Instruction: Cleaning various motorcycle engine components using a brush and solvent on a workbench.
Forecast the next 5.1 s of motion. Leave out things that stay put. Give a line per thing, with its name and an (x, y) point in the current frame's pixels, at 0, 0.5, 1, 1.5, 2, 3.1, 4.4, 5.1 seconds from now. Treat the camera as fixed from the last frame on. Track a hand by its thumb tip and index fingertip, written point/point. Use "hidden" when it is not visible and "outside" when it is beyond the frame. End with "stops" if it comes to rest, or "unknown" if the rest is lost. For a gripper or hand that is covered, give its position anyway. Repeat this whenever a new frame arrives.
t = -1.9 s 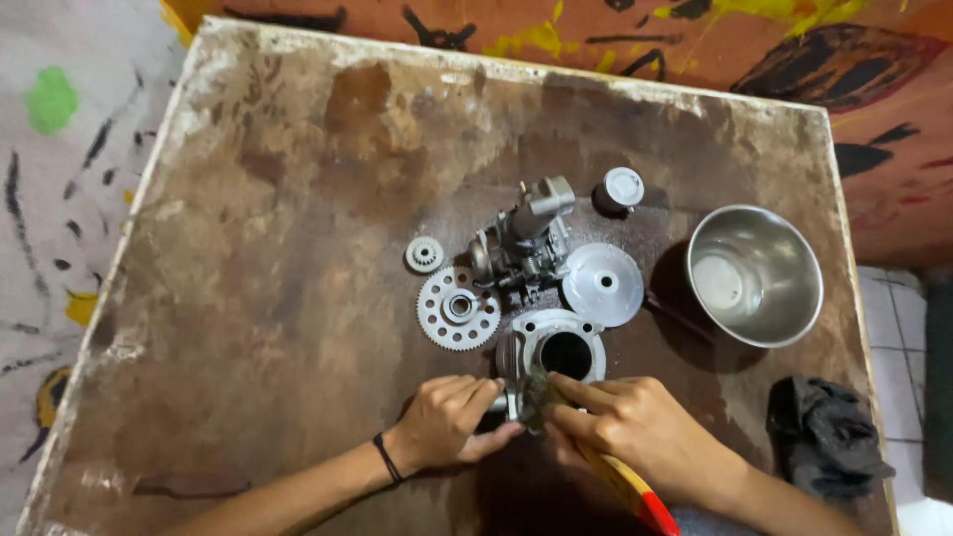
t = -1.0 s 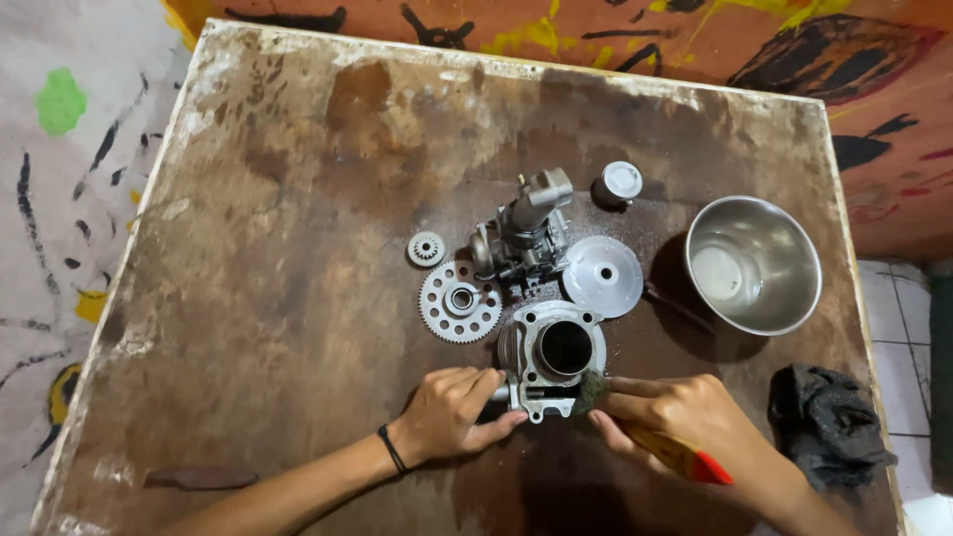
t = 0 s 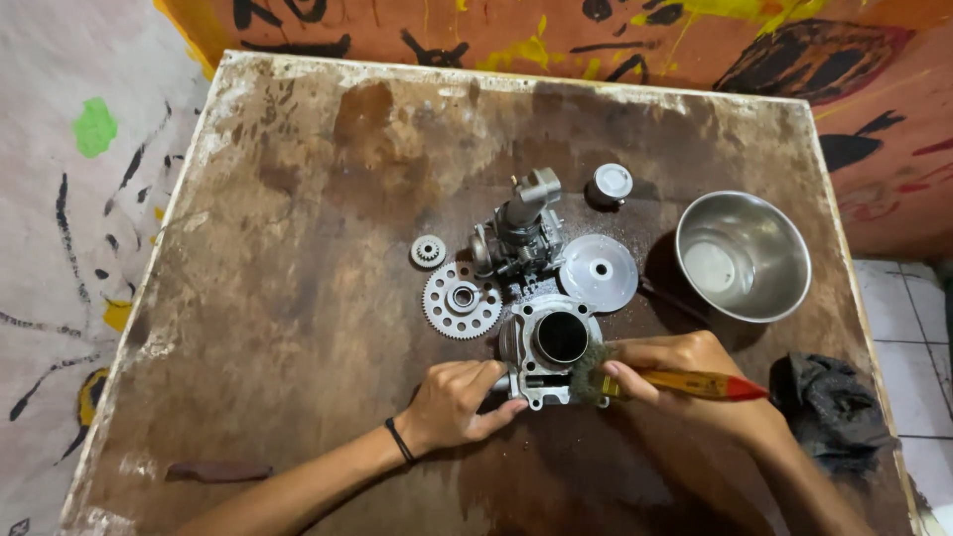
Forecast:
yellow paintbrush with red tip: (667, 383) (669, 333) (669, 324) (681, 325) (633, 288) (570, 333) (603, 334) (608, 360)
right hand: (615, 368)/(606, 356) (612, 337)/(616, 334) (614, 333)/(617, 342) (635, 312)/(627, 305) (584, 270)/(585, 266) (521, 347)/(557, 346) (546, 353)/(558, 351) (556, 348)/(547, 336)

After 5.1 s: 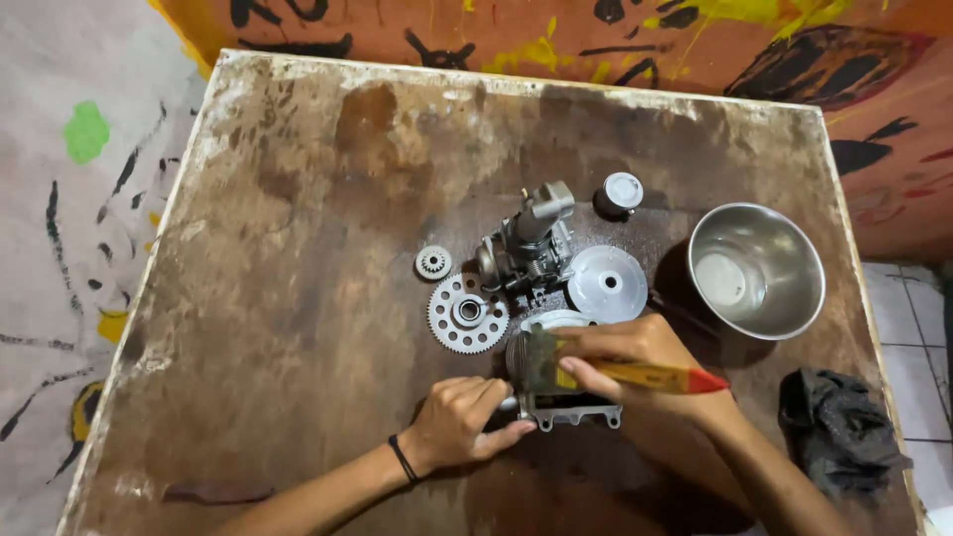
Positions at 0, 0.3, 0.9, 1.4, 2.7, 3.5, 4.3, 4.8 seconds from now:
yellow paintbrush with red tip: (625, 374) (607, 318) (615, 326) (578, 318) (610, 379) (852, 223) (780, 242) (817, 249)
right hand: (571, 361)/(561, 347) (555, 314)/(560, 304) (558, 313)/(563, 308) (527, 312)/(532, 302) (554, 361)/(570, 354) (818, 181)/(791, 205) (750, 221)/(748, 241) (774, 223)/(758, 239)

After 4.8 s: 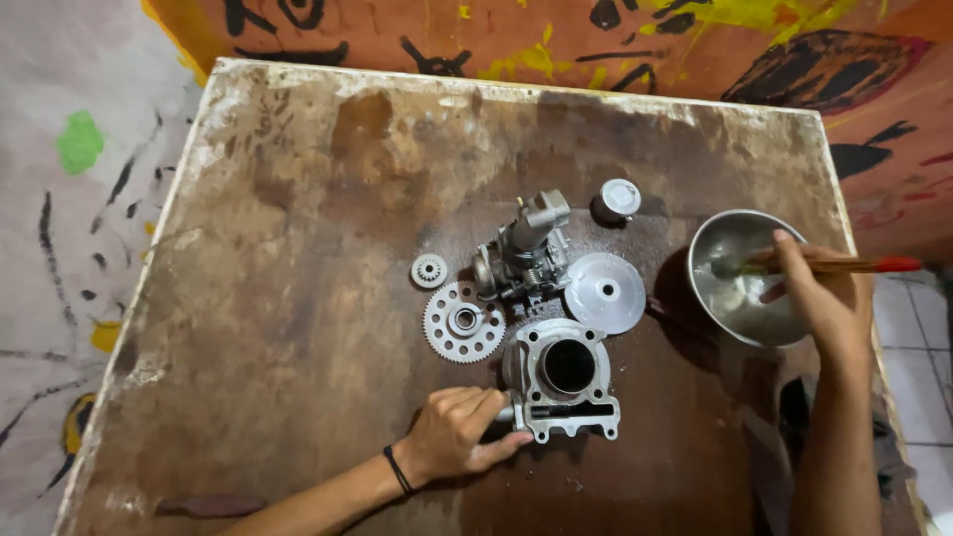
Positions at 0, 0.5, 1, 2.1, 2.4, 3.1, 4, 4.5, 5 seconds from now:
yellow paintbrush with red tip: (816, 264) (678, 317) (595, 346) (592, 405) (590, 402) (653, 437) (608, 445) (596, 446) (660, 423)
left hand: (526, 438)/(491, 416) (519, 434)/(511, 399) (522, 435)/(508, 398) (525, 439)/(502, 399) (524, 436)/(501, 400) (527, 433)/(496, 407) stops
right hand: (772, 238)/(757, 253) (629, 303)/(611, 305) (549, 326)/(569, 336) (543, 415)/(574, 415) (531, 398)/(553, 396) (593, 436)/(602, 419) (552, 444)/(567, 433) (541, 439)/(557, 426) (605, 415)/(620, 416)

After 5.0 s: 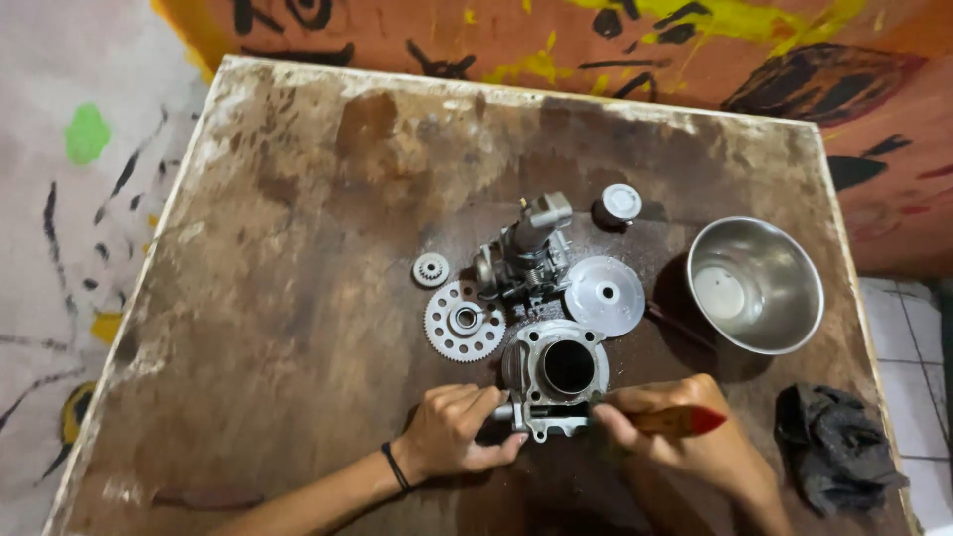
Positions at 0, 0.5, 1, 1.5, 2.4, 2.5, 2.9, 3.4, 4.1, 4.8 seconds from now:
yellow paintbrush with red tip: (655, 421) (625, 439) (580, 424) (652, 426) (651, 421) (664, 419) (658, 421) (592, 453) (561, 431) (633, 414)
left hand: (518, 434)/(495, 406) (504, 431)/(495, 407) (503, 431)/(493, 408) (499, 429)/(492, 408) (507, 429)/(488, 411) (509, 429)/(495, 406) (506, 418)/(506, 376) (501, 413)/(509, 372) (498, 422)/(501, 382) (502, 414)/(511, 387)
right hand: (602, 413)/(616, 415) (577, 430)/(591, 432) (540, 415)/(540, 420) (615, 414)/(612, 403) (616, 399)/(603, 397) (632, 393)/(617, 391) (629, 391)/(615, 389) (562, 422)/(556, 423) (530, 408)/(522, 400) (598, 398)/(586, 400)

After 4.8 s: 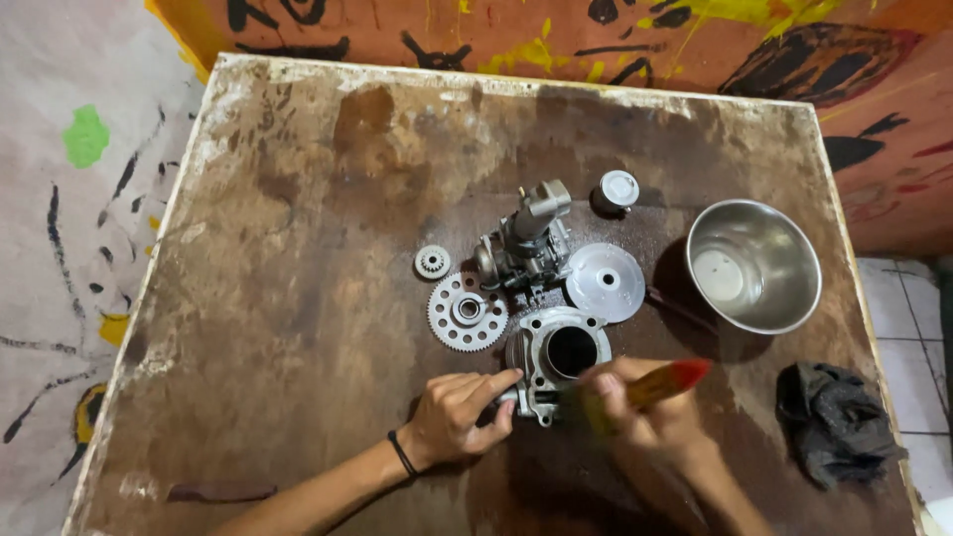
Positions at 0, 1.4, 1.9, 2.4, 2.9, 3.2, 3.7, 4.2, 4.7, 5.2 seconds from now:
yellow paintbrush with red tip: (637, 393) (666, 405) (692, 392) (665, 371) (673, 373) (692, 367) (667, 442) (649, 459) (605, 474) (618, 472)
left hand: (507, 399)/(515, 371) (502, 399)/(508, 387) (504, 400)/(509, 388) (508, 403)/(511, 389) (509, 398)/(509, 373) (508, 397)/(508, 374) (509, 399)/(507, 378) (525, 436)/(553, 386) (527, 436)/(534, 366) (527, 435)/(531, 357)
right hand: (602, 379)/(590, 382) (648, 381)/(622, 381) (665, 366)/(640, 361) (647, 345)/(620, 344) (652, 348)/(626, 353) (676, 342)/(648, 346) (631, 419)/(633, 401) (617, 428)/(613, 406) (578, 439)/(571, 424) (596, 424)/(580, 414)

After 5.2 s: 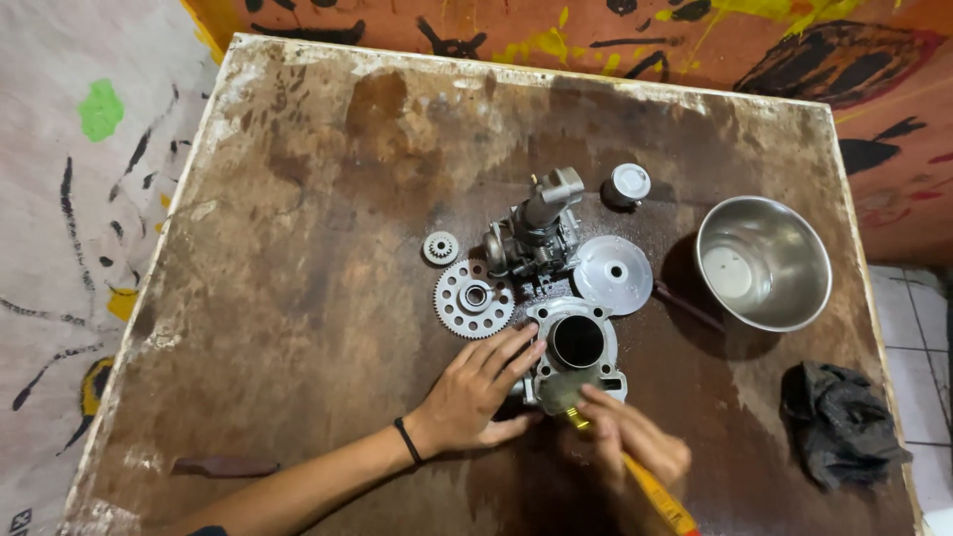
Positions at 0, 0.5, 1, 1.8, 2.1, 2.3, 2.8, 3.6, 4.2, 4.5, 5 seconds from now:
yellow paintbrush with red tip: (622, 459) (649, 442) (659, 441) (673, 456) (671, 446) (676, 434) (674, 449) (683, 445) (706, 447) (734, 432) (711, 428)
left hand: (532, 420)/(540, 342) (527, 421)/(548, 359) (527, 420)/(547, 364) (533, 412)/(527, 352) (537, 413)/(531, 351) (538, 413)/(531, 352) (533, 411)/(530, 360) stops
right hand: (602, 411)/(586, 401) (607, 397)/(601, 397) (614, 396)/(608, 390) (615, 418)/(612, 411) (612, 408)/(615, 374) (629, 397)/(622, 387) (625, 410)/(617, 403) (635, 411)/(629, 402) (645, 405)/(639, 402) (671, 402)/(658, 397) (646, 404)/(643, 402)

